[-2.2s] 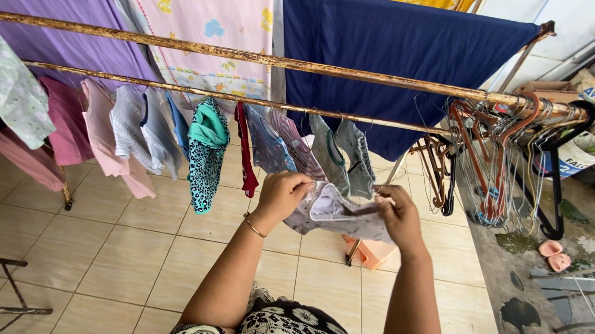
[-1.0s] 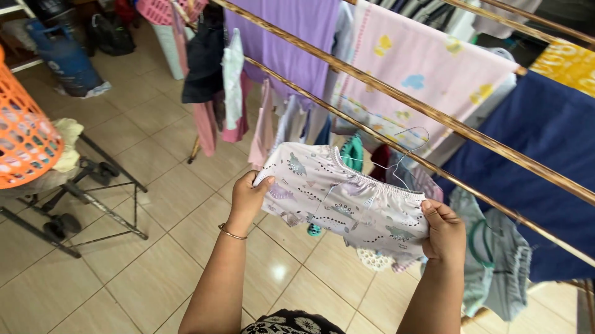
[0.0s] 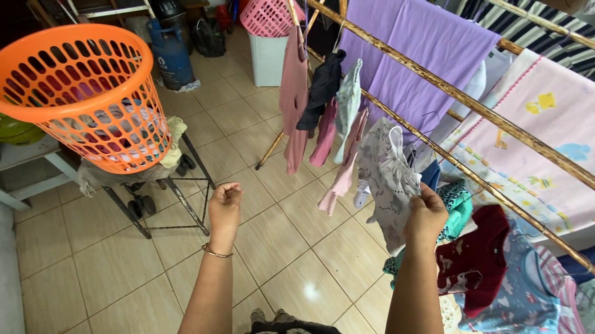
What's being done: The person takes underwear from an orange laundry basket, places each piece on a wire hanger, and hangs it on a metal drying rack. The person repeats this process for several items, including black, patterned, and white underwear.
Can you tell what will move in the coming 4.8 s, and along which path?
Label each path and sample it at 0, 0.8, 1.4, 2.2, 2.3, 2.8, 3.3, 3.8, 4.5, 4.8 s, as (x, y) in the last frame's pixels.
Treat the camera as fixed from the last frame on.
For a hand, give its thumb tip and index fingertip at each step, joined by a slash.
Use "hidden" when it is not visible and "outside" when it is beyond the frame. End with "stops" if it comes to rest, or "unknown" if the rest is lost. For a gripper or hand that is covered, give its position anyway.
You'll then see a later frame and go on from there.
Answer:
pale lilac patterned shorts: (386, 181) (366, 121) (373, 116) (373, 116) (373, 116) hidden hidden hidden hidden hidden
thin wire hanger: (412, 151) (380, 96) hidden hidden hidden hidden hidden hidden hidden hidden
grey striped shorts: hidden hidden hidden hidden hidden (94, 109) (94, 109) (94, 109) (94, 109) (96, 122)
left hand: (237, 190)/(239, 185) (210, 157)/(213, 154) (210, 148)/(212, 145) (150, 167)/(155, 165) (136, 164)/(142, 161) (71, 135)/(80, 132) (40, 118)/(53, 114) (37, 102)/(47, 96) (16, 101)/(12, 93) (19, 106)/(15, 98)
right hand: (414, 196)/(418, 185) (371, 124)/(384, 110) (348, 111)/(350, 92) (273, 122)/(262, 112) (261, 119)/(250, 110) (192, 104)/(177, 97) (151, 94)/(137, 90) (107, 86)/(99, 85) (102, 114)/(101, 118) (121, 136)/(123, 137)

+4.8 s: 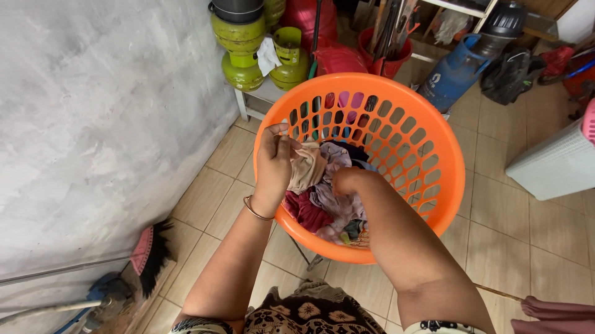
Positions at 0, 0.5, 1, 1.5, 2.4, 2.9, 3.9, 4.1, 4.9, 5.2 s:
white number 10 sports shorts: hidden hidden hidden hidden (318, 163) (372, 168) outside outside outside outside
grey striped shorts: (327, 193) (318, 173) (303, 183) (306, 182) (308, 205) (341, 195) stops
left hand: (283, 139)/(289, 127) (301, 144)/(294, 129) (304, 151)/(294, 148) (302, 156)/(290, 142) (317, 156)/(316, 157) (320, 148)/(327, 141) (452, 287)/(482, 288) (462, 309)/(493, 314) outside outside
right hand: (334, 194)/(335, 192) (330, 164)/(326, 159) (339, 151)/(334, 145) (349, 210)/(356, 195) (338, 163)/(330, 134) (397, 152)/(416, 121) outside outside outside outside

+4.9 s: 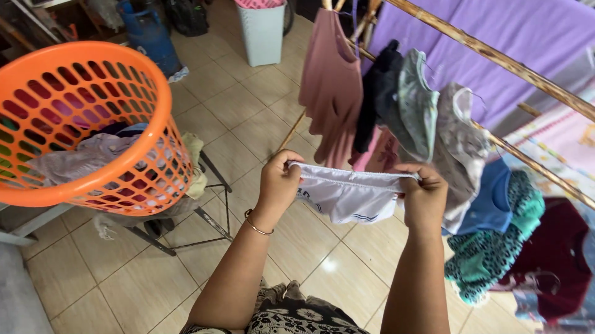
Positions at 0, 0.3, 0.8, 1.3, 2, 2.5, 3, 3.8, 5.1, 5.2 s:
white number 10 sports shorts: (349, 193) (388, 216) (466, 265) (517, 323) outside outside outside outside outside outside
left hand: (290, 166)/(297, 158) (336, 179)/(348, 175) (428, 213)/(431, 208) (484, 250)/(486, 247) (584, 333)/(588, 333) outside outside outside outside outside
right hand: (405, 182)/(402, 168) (457, 215)/(455, 197) (524, 280)/(533, 268) outside outside outside outside outside outside outside

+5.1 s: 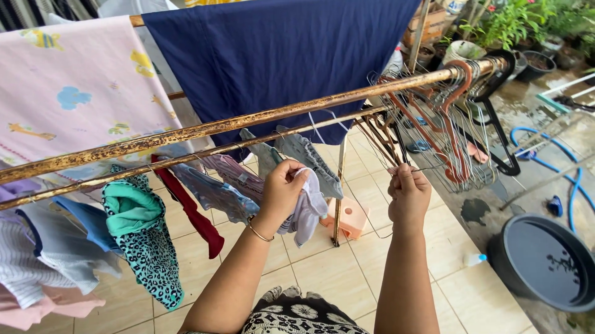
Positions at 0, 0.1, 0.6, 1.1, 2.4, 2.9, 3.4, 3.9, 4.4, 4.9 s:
white number 10 sports shorts: (307, 204) (311, 210) (317, 231) (299, 222) (306, 197) (295, 198) (254, 218) (196, 238) (110, 290) (1, 331)
thin wire hanger: (367, 176) (371, 184) (378, 218) (345, 207) (322, 162) (287, 156) (258, 177) (218, 157) (115, 194) (18, 227)
left hand: (305, 170)/(303, 168) (310, 177)/(309, 175) (327, 193)/(326, 191) (277, 171)/(277, 169) (263, 185)/(255, 182) (231, 193)/(224, 196) (204, 225)/(196, 226) (147, 269)/(112, 266) outside outside
right hand: (407, 162)/(398, 172) (410, 169)/(402, 181) (441, 201)/(423, 204) (362, 195)/(353, 201) (349, 188)/(352, 161) (362, 173)/(366, 149) (319, 177)/(306, 162) (276, 175)/(276, 170) (195, 206)/(195, 202) (120, 246)/(113, 240)

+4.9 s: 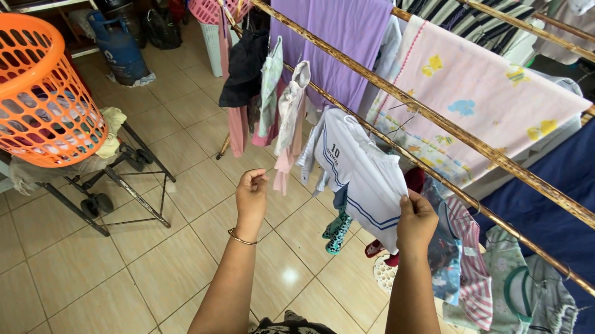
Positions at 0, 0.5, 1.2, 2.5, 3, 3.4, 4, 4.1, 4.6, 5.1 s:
white number 10 sports shorts: (363, 176) (341, 140) (320, 130) (269, 134) (269, 134) hidden hidden hidden hidden hidden
thin wire hanger: (389, 137) (375, 103) (349, 94) hidden hidden hidden hidden hidden hidden hidden
left hand: (264, 179)/(265, 172) (233, 169)/(235, 163) (194, 160)/(196, 154) (74, 200)/(77, 193) outside outside outside outside outside outside
right hand: (405, 197)/(405, 190) (380, 171)/(381, 157) (340, 154)/(342, 137) (257, 156)/(249, 146) (178, 135)/(167, 129) (156, 114)/(146, 108) (108, 96)/(99, 92) (97, 92)/(87, 88) outside outside

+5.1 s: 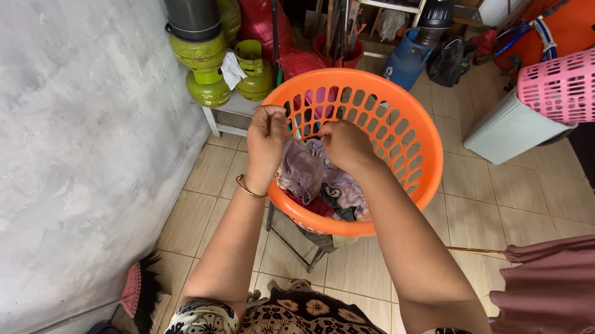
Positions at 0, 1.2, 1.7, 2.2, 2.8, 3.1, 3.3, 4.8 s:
grey striped shorts: (302, 170) (326, 151) (323, 136) (356, 134) (481, 197) (560, 289) outside outside
left hand: (275, 114)/(284, 112) (317, 140)/(320, 115) (307, 128)/(308, 125) (310, 134)/(312, 125) (385, 170)/(402, 168) (462, 230)/(490, 239) (520, 267)/(541, 282) outside
right hand: (328, 135)/(321, 131) (337, 131)/(335, 125) (341, 135)/(340, 126) (405, 129)/(399, 119) (551, 236)/(582, 213) outside outside outside

